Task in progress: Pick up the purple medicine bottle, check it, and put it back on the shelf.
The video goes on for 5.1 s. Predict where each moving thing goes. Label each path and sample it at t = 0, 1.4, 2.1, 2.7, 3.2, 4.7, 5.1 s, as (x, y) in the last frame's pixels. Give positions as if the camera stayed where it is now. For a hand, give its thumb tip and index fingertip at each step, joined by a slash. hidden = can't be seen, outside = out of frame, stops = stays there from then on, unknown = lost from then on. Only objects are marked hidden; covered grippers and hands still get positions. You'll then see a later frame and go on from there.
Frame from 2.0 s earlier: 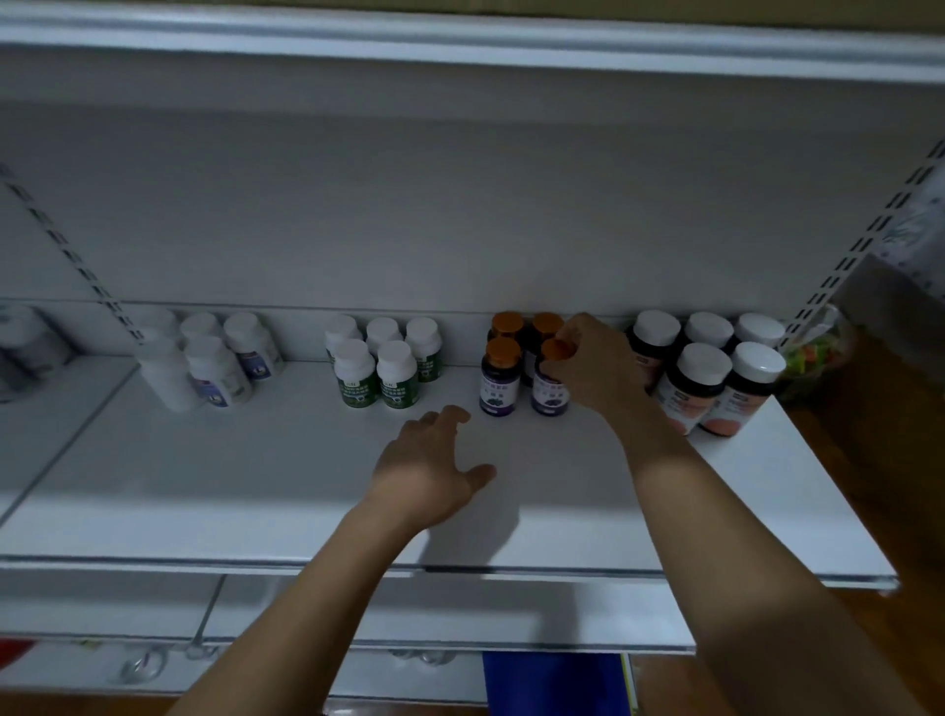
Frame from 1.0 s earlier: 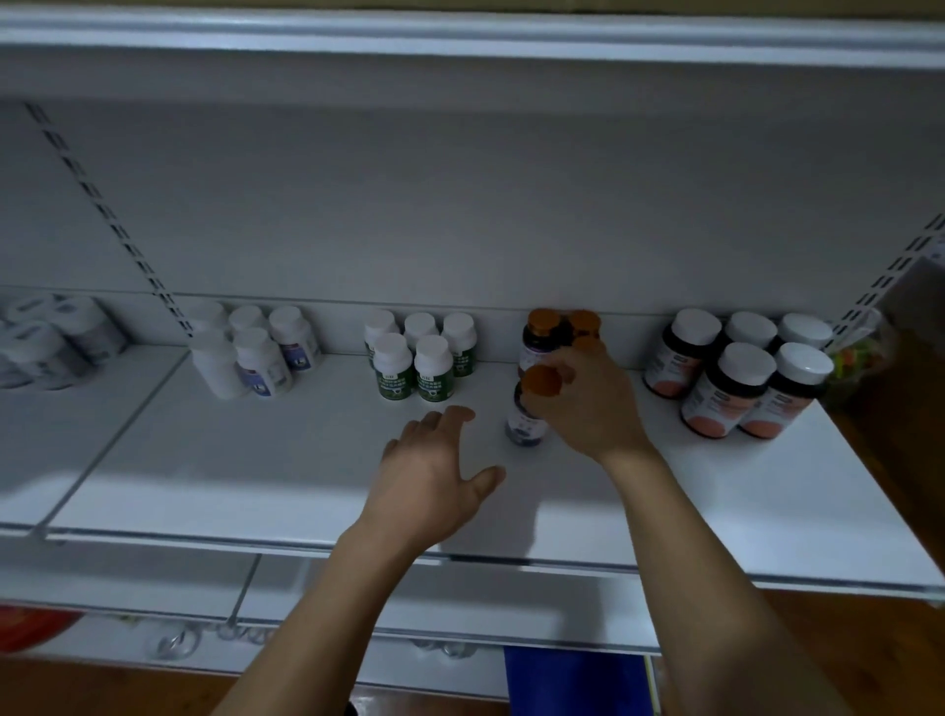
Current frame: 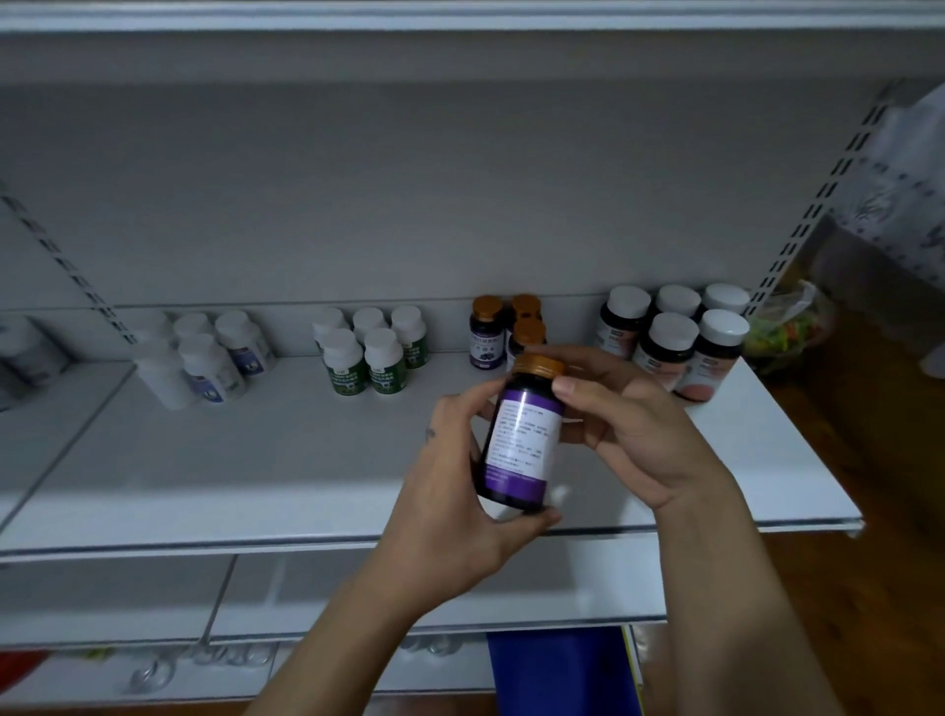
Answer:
purple medicine bottle with orange cap: (523, 435) (484, 424) (485, 443) (482, 426) (482, 441) (487, 394) (486, 362)
left hand: (564, 521)/(523, 387) (482, 469)/(474, 412) (525, 522)/(486, 425) (489, 472)/(469, 412) (529, 496)/(490, 429) (450, 454)/(421, 399) (456, 430)/(438, 382)
right hand: (553, 385)/(527, 357) (515, 389)/(506, 334) (512, 397)/(503, 351) (515, 383)/(491, 352) (478, 396)/(480, 365) (485, 362)/(496, 363) (482, 333)/(490, 320)

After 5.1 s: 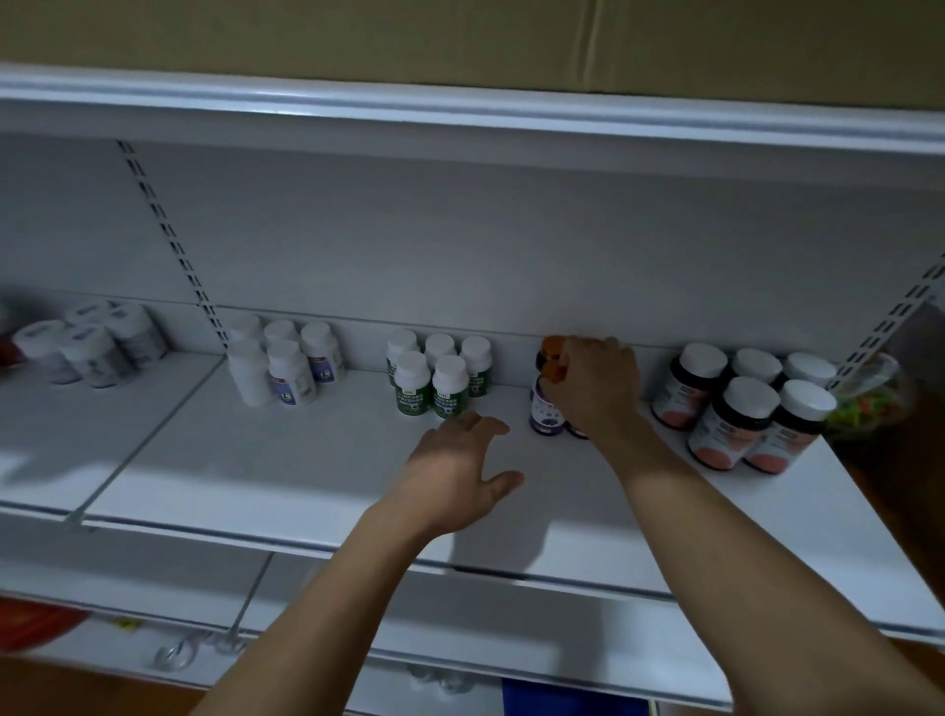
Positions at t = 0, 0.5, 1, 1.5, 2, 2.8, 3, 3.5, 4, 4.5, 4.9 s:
purple medicine bottle with orange cap: (597, 359) (593, 355) (629, 371) (642, 481) (554, 498) (387, 501) (394, 511) (408, 505) (408, 490) (386, 479) (382, 484)
left hand: (521, 469)/(506, 418) (531, 434)/(516, 385) (561, 452)/(543, 401) (602, 516)/(577, 442) (573, 556)/(551, 472) (483, 631)/(423, 473) (494, 654)/(425, 471) (501, 586)/(470, 473) (479, 561)/(465, 450) (452, 537)/(423, 433) (442, 526)/(425, 466)
right hand: (551, 374)/(559, 362) (602, 357)/(583, 355) (625, 381)/(639, 362) (650, 452)/(646, 432) (609, 465)/(588, 422) (500, 464)/(481, 412) (503, 466)/(499, 395) (483, 465)/(496, 432) (487, 444)/(499, 418) (487, 435)/(485, 409) (476, 447)/(484, 403)

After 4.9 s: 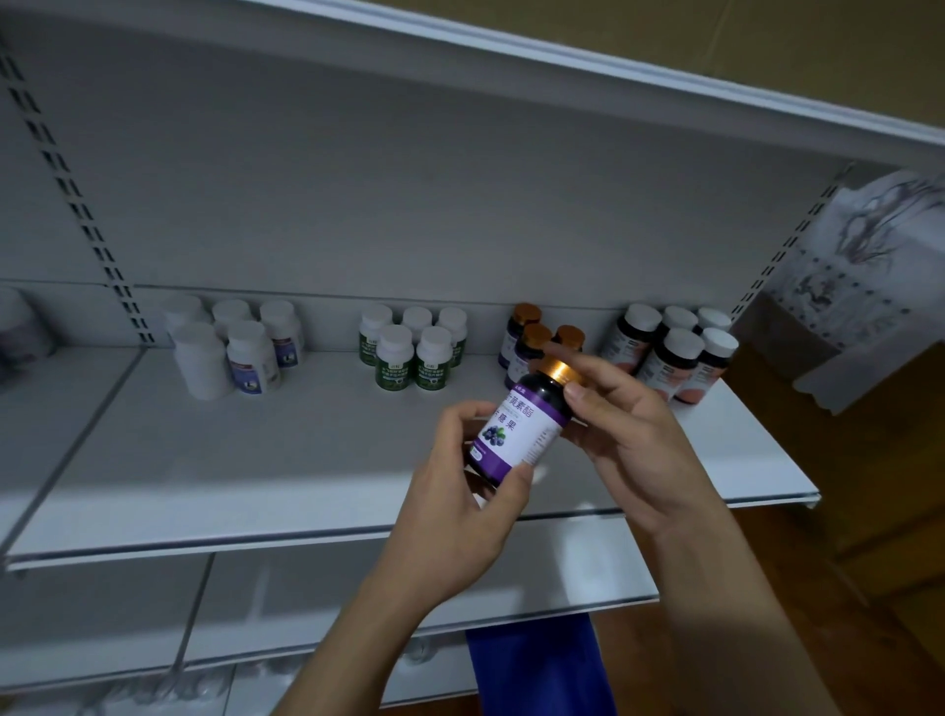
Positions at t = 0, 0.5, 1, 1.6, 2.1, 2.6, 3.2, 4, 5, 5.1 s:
purple medicine bottle with orange cap: (521, 424) (574, 418) (567, 406) (564, 418) (518, 410) (505, 420) (511, 418) (592, 329) hidden hidden
left hand: (531, 465)/(508, 415) (589, 478)/(564, 397) (587, 464)/(547, 390) (589, 486)/(548, 412) (536, 463)/(505, 397) (539, 479)/(505, 405) (535, 469)/(487, 415) (540, 391)/(509, 358) (502, 388)/(477, 355) (494, 386)/(469, 355)
right hand: (557, 390)/(544, 354) (600, 364)/(585, 349) (615, 354)/(588, 328) (575, 378)/(573, 334) (559, 363)/(535, 338) (524, 377)/(523, 350) (518, 404)/(528, 363) (586, 309)/(596, 308) (507, 313)/(530, 314) (508, 299)/(528, 306)

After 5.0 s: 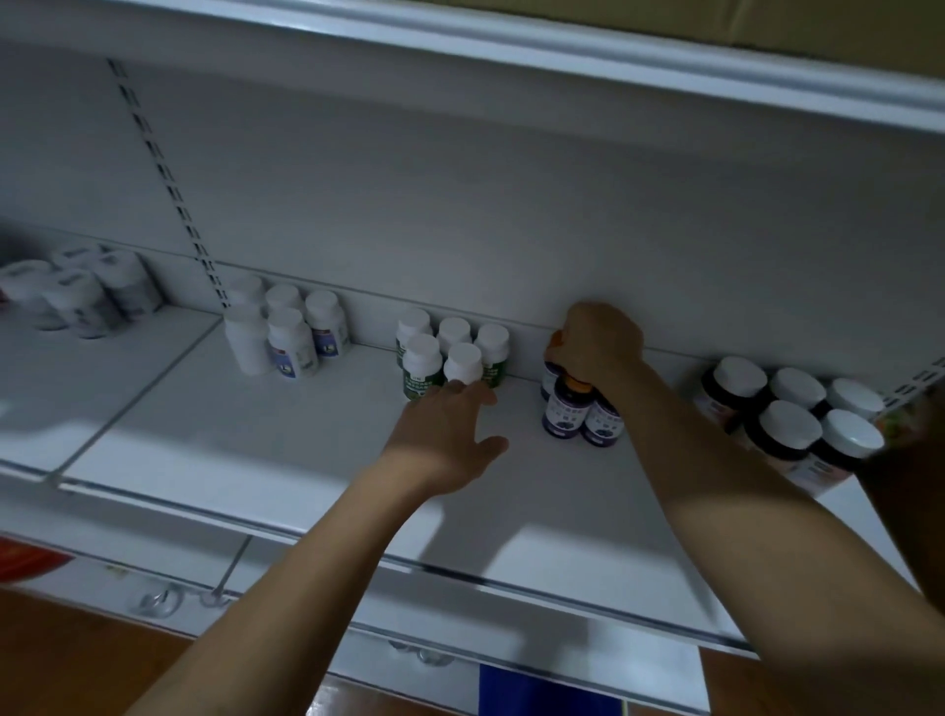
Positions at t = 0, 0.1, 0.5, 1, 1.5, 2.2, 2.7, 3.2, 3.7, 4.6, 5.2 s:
purple medicine bottle with orange cap: (554, 368) (551, 353) (535, 386) (521, 493) (485, 490) (495, 489) (467, 492) (474, 466) (435, 454) (435, 450) (446, 448)
left hand: (508, 432)/(494, 387) (497, 428)/(483, 385) (510, 435)/(496, 365) (514, 577)/(509, 458) (494, 595)/(481, 442) (498, 574)/(489, 452) (444, 523)/(477, 448) (485, 587)/(474, 427) (452, 528)/(419, 443) (435, 488)/(435, 433) (444, 472)/(456, 408)
right hand: (555, 341)/(577, 348) (555, 327)/(575, 339) (562, 340)/(583, 350) (569, 464)/(567, 421) (534, 445)/(530, 411) (547, 446)/(537, 408) (521, 443)/(508, 409) (529, 409)/(535, 380) (476, 395)/(486, 382) (493, 430)/(493, 392) (494, 401)/(491, 390)

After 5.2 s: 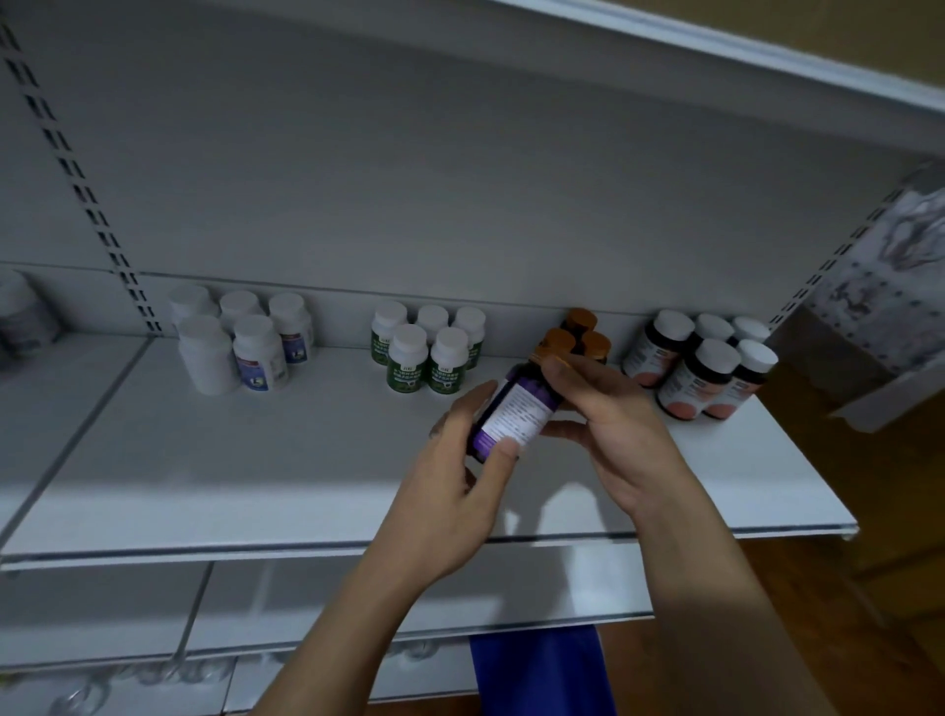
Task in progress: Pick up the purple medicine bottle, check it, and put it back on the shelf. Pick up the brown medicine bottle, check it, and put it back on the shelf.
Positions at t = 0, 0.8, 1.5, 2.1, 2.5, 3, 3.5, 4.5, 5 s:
purple medicine bottle with orange cap: (515, 412) (538, 426) (543, 424) (533, 343) (532, 327) (535, 337) (545, 323) stops
left hand: (512, 435)/(500, 379) (539, 478)/(522, 416) (559, 460)/(540, 423) (516, 400)/(492, 354) (508, 400)/(479, 360) (542, 377)/(516, 336) (597, 386)/(580, 360) (693, 436)/(680, 382) (705, 438)/(674, 388)
right hand: (545, 364)/(528, 358) (559, 407)/(560, 338) (567, 374)/(559, 352) (542, 302)/(551, 295) (539, 294)/(544, 294) (549, 311)/(562, 314) (620, 378)/(628, 363) (726, 399)/(747, 352) (693, 382)/(707, 332)

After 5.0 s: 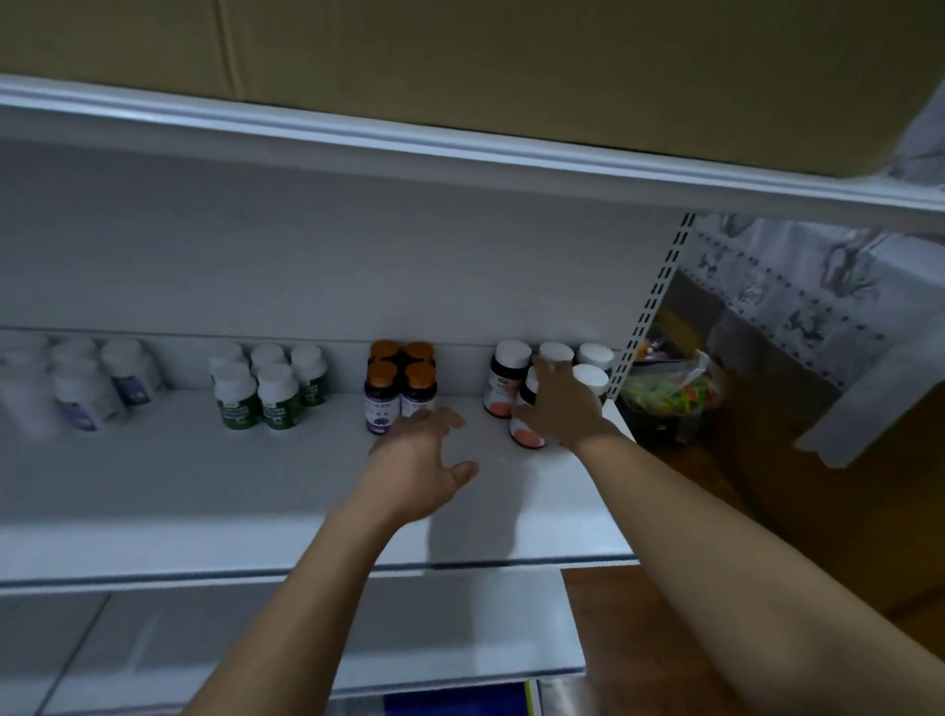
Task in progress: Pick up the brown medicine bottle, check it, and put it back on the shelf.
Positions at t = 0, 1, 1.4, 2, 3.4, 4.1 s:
brown medicine bottle with white cap: (530, 413) (588, 452) (601, 459) (633, 475) (640, 509) (647, 511)
left hand: (476, 458)/(460, 410) (593, 491)/(562, 424) (616, 507)/(585, 434) (666, 515)/(627, 445) (675, 571)/(630, 470) (672, 585)/(617, 483)
right hand: (516, 406)/(537, 358) (624, 429)/(610, 385) (649, 427)/(622, 387) (671, 434)/(638, 400) (686, 452)/(642, 424) (697, 451)/(659, 430)

